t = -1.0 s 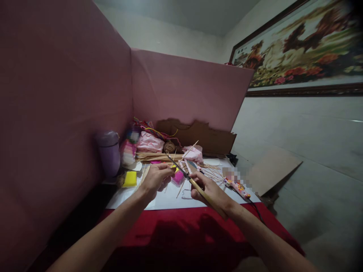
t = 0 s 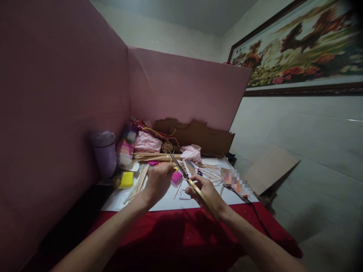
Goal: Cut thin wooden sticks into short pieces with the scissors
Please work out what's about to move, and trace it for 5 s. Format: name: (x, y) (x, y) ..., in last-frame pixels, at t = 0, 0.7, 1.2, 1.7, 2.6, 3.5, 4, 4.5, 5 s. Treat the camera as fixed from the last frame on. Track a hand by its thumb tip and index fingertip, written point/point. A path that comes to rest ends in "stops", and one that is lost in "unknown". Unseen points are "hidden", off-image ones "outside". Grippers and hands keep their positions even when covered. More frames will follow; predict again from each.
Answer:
gold-handled scissors: (191, 183) (192, 189) (195, 188) (195, 192) (196, 193) (199, 195) (200, 195) (199, 192) (189, 173)
thin wooden stick: (164, 171) (169, 177) (176, 169) (174, 171) (178, 172) (180, 172) (181, 170) (179, 170) (174, 162)
left hand: (175, 169)/(174, 176) (175, 179)/(169, 178) (181, 173)/(175, 177) (179, 171)/(174, 178) (179, 173)/(172, 177) (182, 176)/(174, 179) (184, 174)/(176, 177) (180, 169)/(173, 174) (176, 161)/(172, 166)
right hand: (183, 189)/(188, 186) (186, 201)/(189, 189) (187, 199)/(191, 188) (184, 199)/(189, 190) (186, 203)/(191, 193) (191, 207)/(194, 195) (192, 203)/(195, 194) (189, 202)/(194, 195) (194, 177)/(193, 173)

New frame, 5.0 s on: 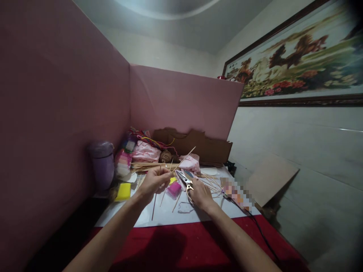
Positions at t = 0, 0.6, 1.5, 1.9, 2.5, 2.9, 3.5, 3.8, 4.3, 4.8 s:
thin wooden stick: (172, 172) (165, 179) (167, 187) (157, 205) (158, 217) (170, 203) (181, 190) (181, 189) hidden hidden
thin wooden stick: (168, 180) (168, 180) (168, 180) (168, 180) (168, 180) (168, 180) (168, 180) (171, 177) (169, 161) (170, 165)
left hand: (174, 172)/(170, 177) (166, 183)/(166, 186) (168, 186)/(166, 191) (159, 173)/(159, 172) (159, 175)/(156, 173) (140, 164)/(139, 166) (151, 177)/(152, 175) (163, 189)/(167, 185) (172, 180)/(169, 182) (174, 188)/(170, 187)
right hand: (193, 189)/(192, 184) (175, 179)/(171, 174) (178, 183)/(178, 188) (176, 186)/(174, 188) (154, 211)/(155, 216) (161, 200)/(163, 202) (179, 176)/(180, 183) (178, 177)/(180, 183) (172, 183)/(173, 186) (169, 189)/(170, 192)

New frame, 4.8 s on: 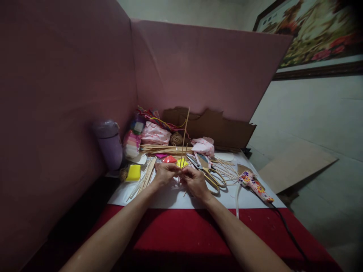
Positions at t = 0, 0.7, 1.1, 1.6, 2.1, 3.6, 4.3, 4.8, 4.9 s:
thin wooden stick: (183, 150) (183, 150) (181, 145) (184, 142) (184, 144) (179, 147) (180, 148) stops
left hand: (185, 173)/(181, 172) (185, 175)/(180, 175) (185, 149)/(185, 148) (185, 148)/(187, 152) (184, 152)/(185, 156) (182, 154)/(182, 155) stops
right hand: (180, 174)/(180, 177) (180, 176)/(178, 179) (178, 176)/(179, 180) (179, 175)/(180, 179) (178, 174)/(176, 178) (176, 176)/(176, 180) (176, 180)/(175, 181) stops

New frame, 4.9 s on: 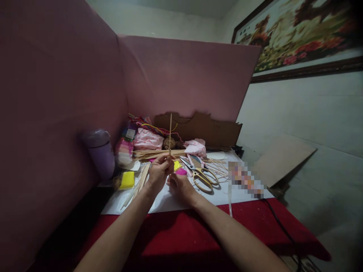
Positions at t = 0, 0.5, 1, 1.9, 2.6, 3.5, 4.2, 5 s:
thin wooden stick: (170, 149) (159, 152) stops
left hand: (173, 157)/(173, 160) (163, 154)/(163, 155) (162, 153)/(162, 155) stops
right hand: (169, 184)/(169, 185) (189, 186)/(184, 184) (189, 187)/(184, 188) (214, 159)/(210, 157) (182, 164)/(181, 166) (190, 179)/(189, 179) (216, 165)/(213, 166) (216, 168)/(214, 170)

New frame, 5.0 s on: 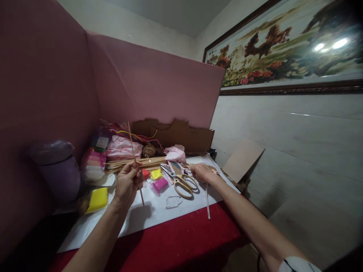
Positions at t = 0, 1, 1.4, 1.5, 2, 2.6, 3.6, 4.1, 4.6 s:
gold-handled scissors: (179, 180) (176, 183) (177, 191) (173, 194) (164, 188) (165, 189) (166, 188) (170, 190) (170, 194)
thin wooden stick: (136, 163) (142, 166) (141, 166) (142, 167) (154, 169) (159, 173) (154, 174) (153, 176) (151, 181)
left hand: (140, 164)/(140, 165) (145, 168)/(145, 170) (142, 167)/(145, 170) (144, 168)/(146, 171) (155, 170)/(159, 179) (159, 174)/(162, 182) (156, 173)/(158, 181) (156, 178)/(159, 181) (157, 181)/(148, 186)
right hand: (196, 174)/(194, 176) (181, 187)/(179, 176) (182, 195)/(185, 184) (180, 198)/(183, 185) (175, 197)/(175, 182) (173, 198)/(174, 182) (168, 198)/(171, 194) (166, 199)/(173, 197) (166, 207)/(171, 201)

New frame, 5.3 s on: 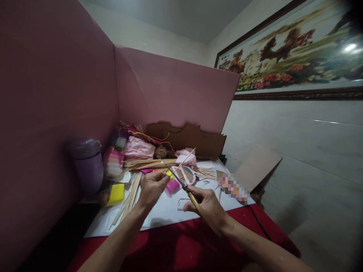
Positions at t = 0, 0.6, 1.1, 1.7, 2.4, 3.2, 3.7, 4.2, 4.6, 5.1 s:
gold-handled scissors: (189, 194) (190, 194) (191, 195) (186, 180) (183, 183) stops
thin wooden stick: (168, 177) (169, 175) (168, 181) (164, 171) (171, 177) (176, 182) (177, 183) (176, 181) (175, 180) (170, 181)
right hand: (182, 206)/(186, 202) (182, 205)/(187, 202) (184, 209)/(188, 204) (186, 183)/(187, 177) (188, 177)/(186, 170) (190, 180)/(185, 178) (191, 183)/(186, 181) (186, 181)/(185, 181) (182, 179)/(184, 181) (180, 179)/(181, 183)

